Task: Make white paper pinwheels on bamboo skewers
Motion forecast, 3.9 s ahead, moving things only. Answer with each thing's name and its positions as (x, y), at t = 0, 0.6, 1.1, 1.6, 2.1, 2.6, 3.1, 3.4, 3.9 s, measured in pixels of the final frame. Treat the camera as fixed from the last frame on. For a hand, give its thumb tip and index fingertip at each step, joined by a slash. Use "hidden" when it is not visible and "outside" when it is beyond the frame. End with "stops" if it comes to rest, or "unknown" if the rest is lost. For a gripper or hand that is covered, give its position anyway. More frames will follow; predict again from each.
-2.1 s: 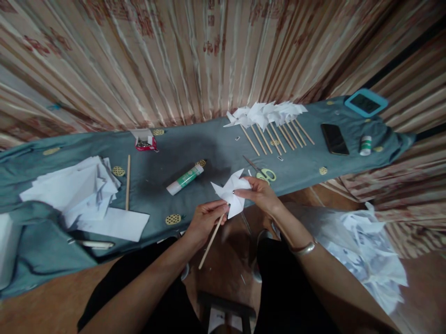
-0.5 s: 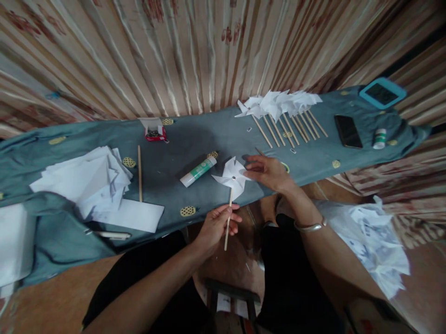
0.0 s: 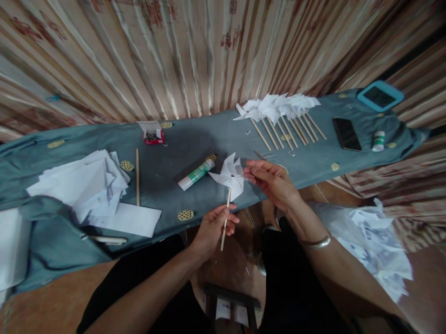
white paper pinwheel: (231, 176) (245, 169) (250, 166) (247, 162) stops
bamboo skewer: (226, 218) (237, 211) (241, 207) (238, 203) (239, 204) (239, 200) stops
small metal thumbtack: (232, 176) (245, 169) (250, 167) (247, 163) stops
left hand: (235, 206)/(237, 207) (246, 202)/(249, 203) (249, 198)/(251, 200) (247, 195)/(249, 195) (248, 195)/(249, 195) (247, 194)/(248, 194) stops
right hand: (249, 168)/(248, 164) (264, 171)/(263, 169) (271, 161)/(267, 158) (265, 163)/(265, 164) (256, 173)/(257, 170) (261, 166)/(261, 171) (254, 170)/(253, 174) (251, 173)/(250, 178) (267, 161)/(263, 166)

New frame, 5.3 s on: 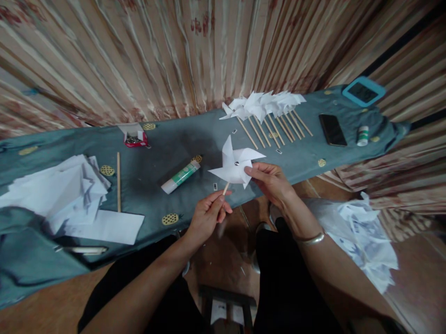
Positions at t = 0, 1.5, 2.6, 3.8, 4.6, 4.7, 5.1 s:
white paper pinwheel: (236, 164) (242, 168) (242, 166) (236, 171) (229, 176) stops
bamboo skewer: (223, 196) (227, 197) (222, 190) hidden (206, 182) stops
small metal thumbtack: (237, 163) (245, 168) (244, 167) (238, 170) (231, 177) stops
left hand: (228, 194)/(233, 192) (232, 198)/(236, 196) (226, 193)/(230, 191) (215, 170)/(218, 165) (233, 182)/(229, 180) (233, 181)/(229, 180) (230, 176)/(226, 178)
right hand: (245, 169)/(247, 174) (249, 167)/(251, 168) (244, 167)/(243, 166) (239, 173)/(239, 171) (233, 178)/(232, 169) stops

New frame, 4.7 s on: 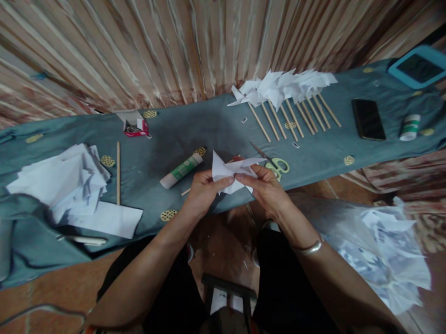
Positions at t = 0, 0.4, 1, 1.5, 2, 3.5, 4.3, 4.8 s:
white paper pinwheel: (232, 173) (230, 172) (228, 169) (228, 169) (226, 171) (223, 167) (236, 175) (231, 179)
small metal thumbtack: (234, 175) (233, 174) (234, 170) (234, 171) (234, 171) (245, 156) hidden hidden
left hand: (237, 180)/(233, 178) (233, 174)/(230, 175) (232, 173)/(231, 174) (234, 174)/(232, 177) (234, 175)/(231, 177) (225, 169)/(225, 167) (237, 179)/(233, 178) (233, 182)/(229, 181)
right hand: (237, 176)/(236, 166) (237, 174)/(240, 165) (240, 177)/(233, 170) (237, 177)/(236, 172) (238, 176)/(235, 172) (248, 162)/(245, 158) (252, 175)/(250, 174) (243, 182)/(243, 180)

